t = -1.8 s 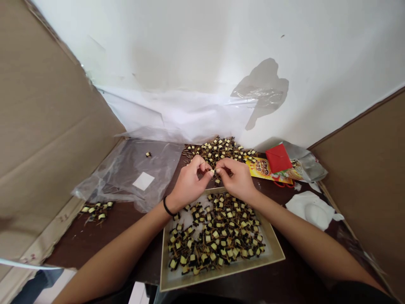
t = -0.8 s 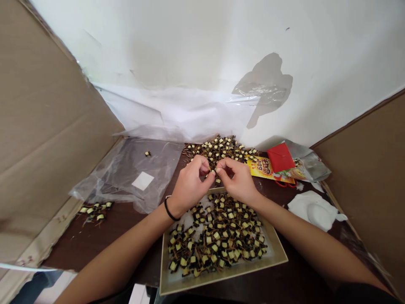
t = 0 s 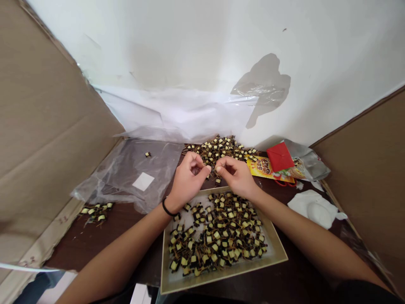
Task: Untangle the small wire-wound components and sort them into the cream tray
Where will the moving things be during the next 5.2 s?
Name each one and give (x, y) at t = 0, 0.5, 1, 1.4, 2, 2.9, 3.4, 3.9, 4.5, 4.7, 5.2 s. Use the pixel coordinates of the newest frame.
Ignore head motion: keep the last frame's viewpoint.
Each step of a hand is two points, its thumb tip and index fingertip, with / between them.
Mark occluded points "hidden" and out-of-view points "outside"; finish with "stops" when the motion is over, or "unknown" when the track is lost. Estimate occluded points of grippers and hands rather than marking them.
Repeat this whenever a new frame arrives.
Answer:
left hand: (210, 167)/(202, 164) (212, 170)/(205, 167) (212, 172)/(203, 172) (214, 171)/(210, 164) (212, 173)/(206, 168) (211, 169)/(205, 165) (213, 172)/(207, 166) (215, 169)/(207, 159) (211, 166)/(209, 159) stops
right hand: (216, 167)/(218, 172) (215, 169)/(217, 173) (219, 168)/(218, 173) (218, 167)/(218, 172) (219, 168)/(216, 173) (217, 168)/(217, 173) (216, 168)/(217, 174) (209, 176)/(213, 167) (215, 169)/(212, 164) (214, 172)/(208, 164) (213, 174)/(210, 165)

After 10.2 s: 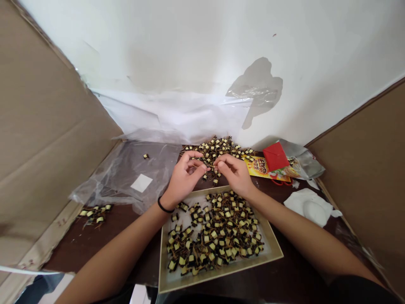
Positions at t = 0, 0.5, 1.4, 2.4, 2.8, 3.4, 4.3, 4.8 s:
right hand: (218, 162)/(214, 168) (211, 171)/(211, 170) (212, 171)/(215, 176) (211, 166)/(214, 170) (211, 167)/(213, 170) (216, 162)/(216, 165) (212, 168)/(213, 171) (212, 169)/(211, 175)

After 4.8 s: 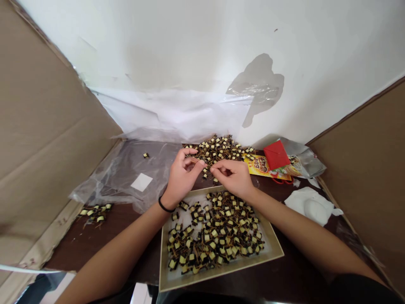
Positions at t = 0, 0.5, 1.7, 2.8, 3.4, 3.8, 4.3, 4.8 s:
small yellow and black wire-wound component: (203, 163) (208, 166) (208, 166) (207, 166) (208, 168) (209, 168) (209, 169) (208, 166)
left hand: (205, 162)/(196, 153) (208, 166)/(203, 157) (208, 166)/(201, 157) (208, 164)/(201, 157) (211, 167)/(204, 160) (209, 166)/(203, 157) (211, 168)/(205, 158) (208, 165)/(202, 157)
right hand: (212, 168)/(211, 173) (219, 163)/(217, 169) (217, 168)/(218, 173) (211, 165)/(210, 162) (210, 166)/(214, 168) (212, 162)/(212, 165) (215, 157)/(220, 163) (211, 167)/(214, 170)

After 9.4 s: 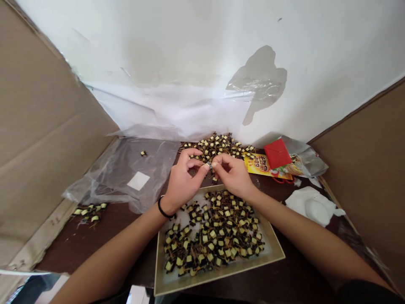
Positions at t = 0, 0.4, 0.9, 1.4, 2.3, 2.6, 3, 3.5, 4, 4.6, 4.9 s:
small yellow and black wire-wound component: (209, 165) (209, 167) (201, 160) (209, 165) stops
left hand: (208, 166)/(201, 155) (208, 168)/(200, 156) (205, 159)/(193, 151) (209, 165)/(207, 152) (209, 167)/(206, 157) (208, 167)/(206, 154) (209, 167)/(204, 156) (209, 167)/(204, 158) (210, 166)/(205, 159) (202, 158)/(208, 155) (210, 165)/(209, 158)
right hand: (211, 163)/(214, 170) (213, 166)/(215, 173) (224, 157)/(221, 162) (209, 168)/(207, 162) (208, 171)/(208, 163) (210, 169)/(211, 165) (212, 169)/(210, 166) (209, 170)/(210, 167) (210, 170)/(210, 167) (209, 169)/(211, 164) (209, 170)/(211, 168)

